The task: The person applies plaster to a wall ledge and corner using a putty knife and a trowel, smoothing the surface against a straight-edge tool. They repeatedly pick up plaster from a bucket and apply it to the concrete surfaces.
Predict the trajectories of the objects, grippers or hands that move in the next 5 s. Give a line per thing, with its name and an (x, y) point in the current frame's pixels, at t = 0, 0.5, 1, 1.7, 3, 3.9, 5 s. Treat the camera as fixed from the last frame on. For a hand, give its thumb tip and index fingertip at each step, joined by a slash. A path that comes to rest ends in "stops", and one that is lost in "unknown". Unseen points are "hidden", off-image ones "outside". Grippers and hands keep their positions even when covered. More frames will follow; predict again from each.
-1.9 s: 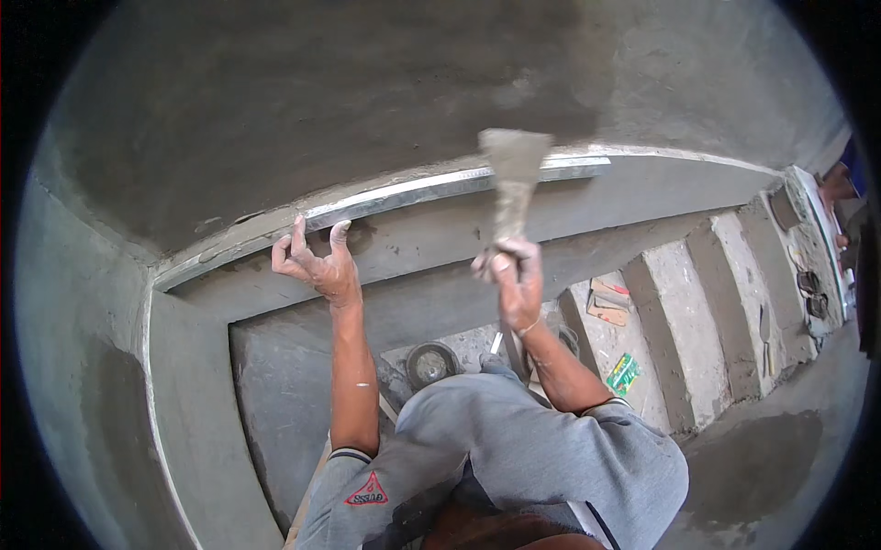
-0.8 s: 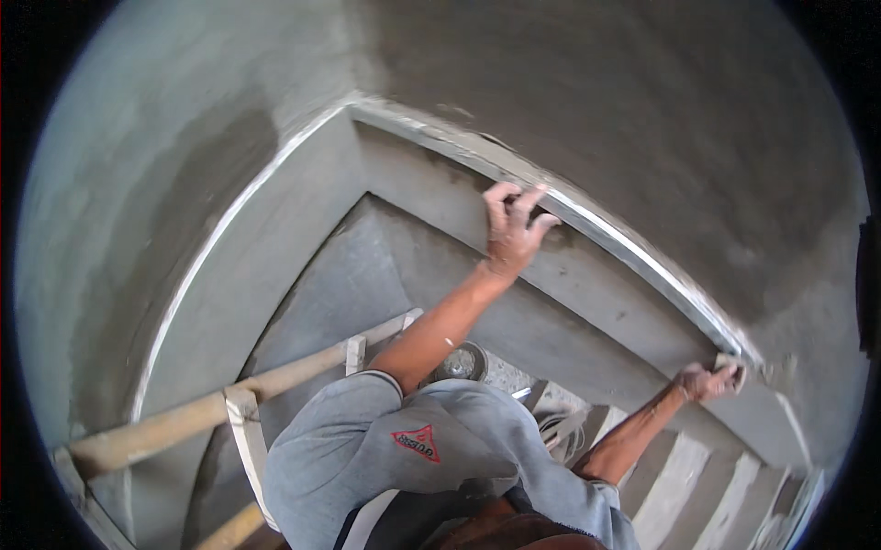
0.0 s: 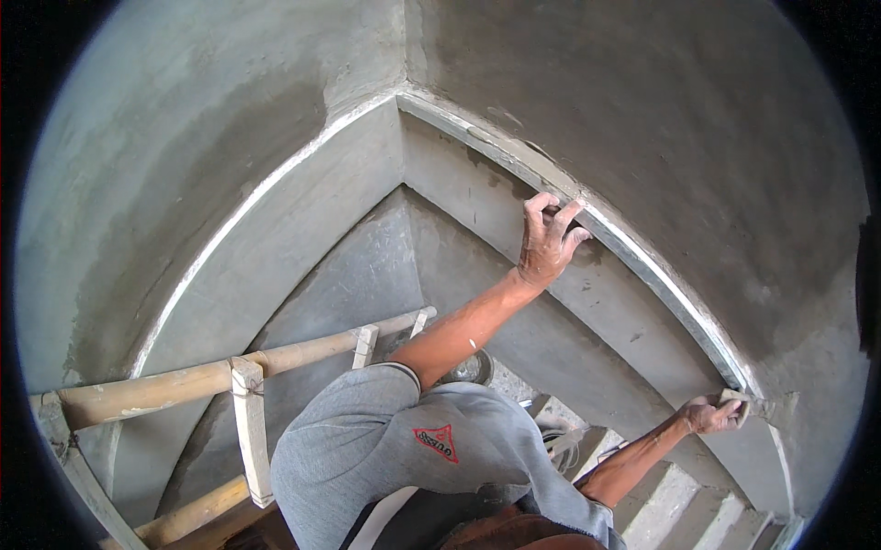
plaster-coated putty knife: (757, 408) (752, 418) (755, 410) (746, 424) (714, 409) (672, 318) (477, 160)
long aluminum straight-edge: (595, 220) (598, 226) (631, 260) (612, 247) (607, 245) (589, 223) (587, 213)
left hand: (583, 232)/(579, 203) (589, 239)/(581, 206) (580, 235)/(568, 197) (582, 239)/(570, 201) (570, 231)/(564, 196) (588, 243)/(574, 203) (578, 222)/(526, 179)
right hand: (739, 402)/(747, 402) (736, 407)/(743, 405) (730, 406)/(740, 406) (707, 424)/(719, 423) (676, 457)/(706, 449) (637, 366)/(674, 353) (484, 197)/(458, 169)

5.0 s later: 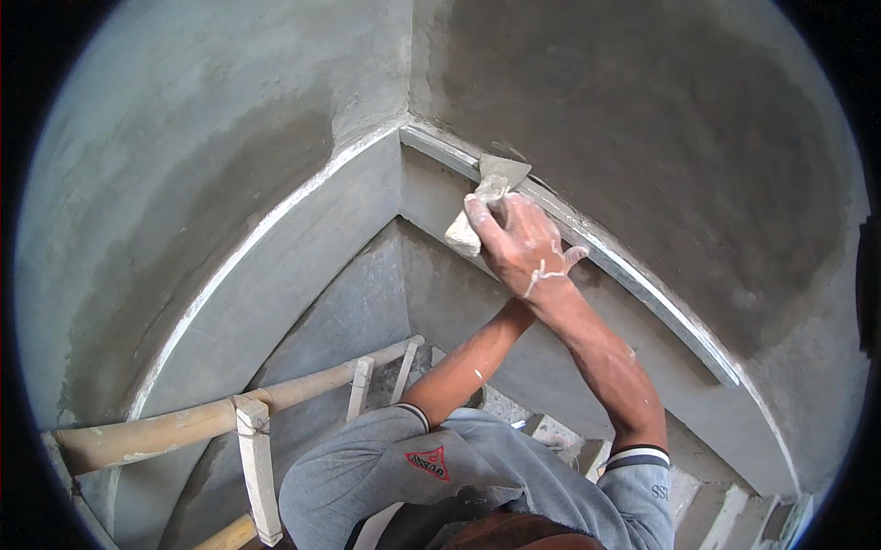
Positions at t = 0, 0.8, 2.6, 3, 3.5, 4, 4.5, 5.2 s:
plaster-coated putty knife: (489, 194) (457, 241) (633, 256) (482, 194) (464, 163) (437, 171) (491, 163) (607, 248)
right hand: (495, 229)/(472, 204) (473, 273)/(459, 241) (654, 313)/(670, 267) (490, 233)/(473, 199) (435, 197)/(438, 189) (450, 208)/(435, 175) (520, 195)/(509, 160) (632, 294)/(632, 261)

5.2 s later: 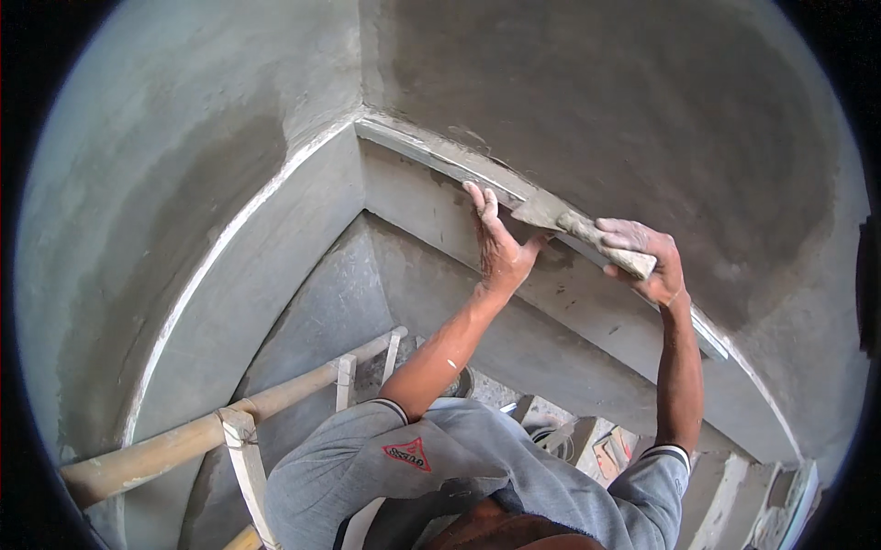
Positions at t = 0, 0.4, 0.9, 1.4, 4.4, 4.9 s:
plaster-coated putty knife: (578, 227) (687, 338) (566, 428) (528, 449) (484, 392) (600, 320)
long aluminum straight-edge: (557, 234) (558, 227) (572, 240) (616, 274) hidden (551, 204)
left hand: (550, 230)/(488, 189) (557, 234)/(489, 185) (544, 239)/(467, 187) (528, 221)/(457, 177) (458, 179)/(452, 153) (494, 199)/(493, 177)
right hand: (608, 273)/(606, 239) (697, 394)/(713, 360) (576, 435)/(580, 433) (536, 454)/(538, 452) (502, 388)/(498, 386) (625, 380)/(633, 360)

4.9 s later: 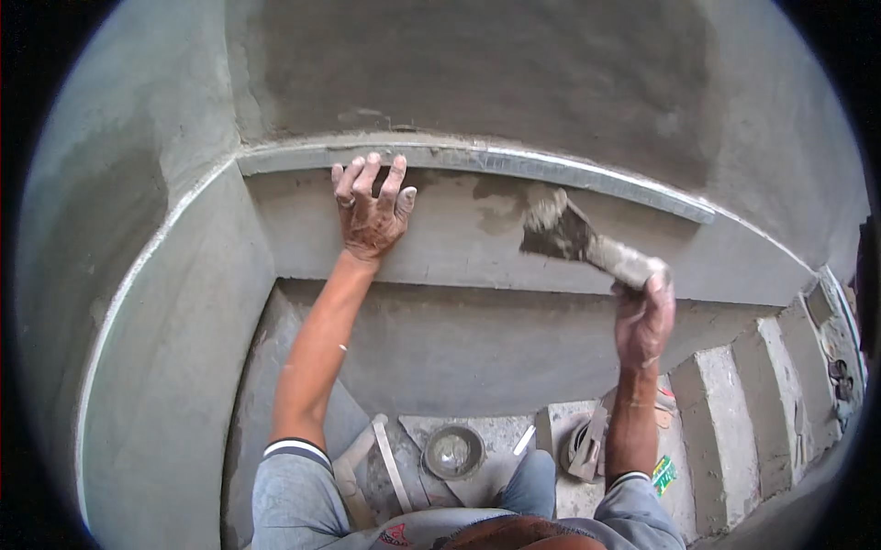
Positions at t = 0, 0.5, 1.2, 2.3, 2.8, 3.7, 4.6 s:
plaster-coated putty knife: (592, 247) (545, 161) (537, 160) (545, 141) (511, 136) (563, 175) (586, 181)
left hand: (412, 189)/(403, 162) (410, 176)/(404, 166) stops
right hand: (658, 282)/(648, 262) (576, 208)/(593, 177) (565, 194)/(569, 159) (582, 144)/(578, 116) (531, 142)/(531, 116) (584, 214)/(583, 182) (601, 226)/(605, 200)

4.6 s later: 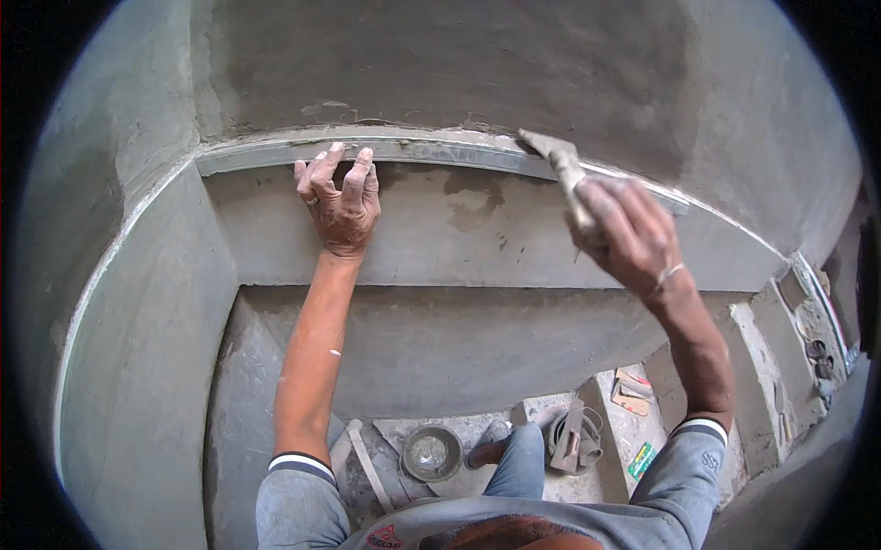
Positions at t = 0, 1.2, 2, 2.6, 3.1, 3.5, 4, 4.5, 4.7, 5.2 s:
plaster-coated putty knife: (566, 168) (580, 174) (690, 261) (673, 261) (597, 208) (616, 207) (636, 205) (491, 140) (485, 139) (573, 164)
long aluminum straight-edge: hidden (449, 152) (483, 164) (493, 209) (491, 203) (492, 206) (484, 194) (397, 170) (399, 170) (465, 182)
right hand: (581, 213)/(587, 187) (607, 215)/(606, 189) (702, 310)/(702, 292) (697, 297)/(668, 279) (616, 237)/(596, 239) (646, 222)/(620, 236) (673, 230)/(664, 186) (558, 156)/(522, 120) (555, 154)/(514, 122) (628, 171)/(593, 142)

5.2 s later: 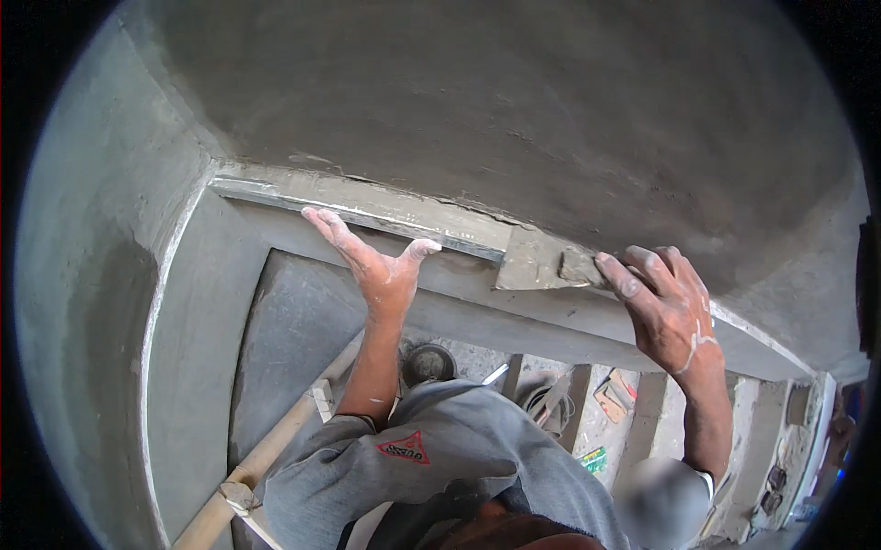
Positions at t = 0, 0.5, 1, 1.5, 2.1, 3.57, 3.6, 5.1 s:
plaster-coated putty knife: (575, 267) (667, 312) (620, 337) (607, 322) (655, 349) (597, 345) (604, 341) (692, 317)
long aluminum straight-edge: (454, 243) (475, 252) (497, 262) (511, 264) (513, 264) (496, 260) stops
left hand: (442, 247)/(320, 211) (419, 239)/(311, 216) (417, 237)/(307, 212) stops
right hand: (641, 295)/(608, 258) (706, 348)/(699, 313) (615, 381)/(641, 349) (587, 362)/(623, 333) (654, 402)/(664, 364) (627, 383)/(631, 335) (629, 384)/(632, 335) (722, 349)/(716, 318)

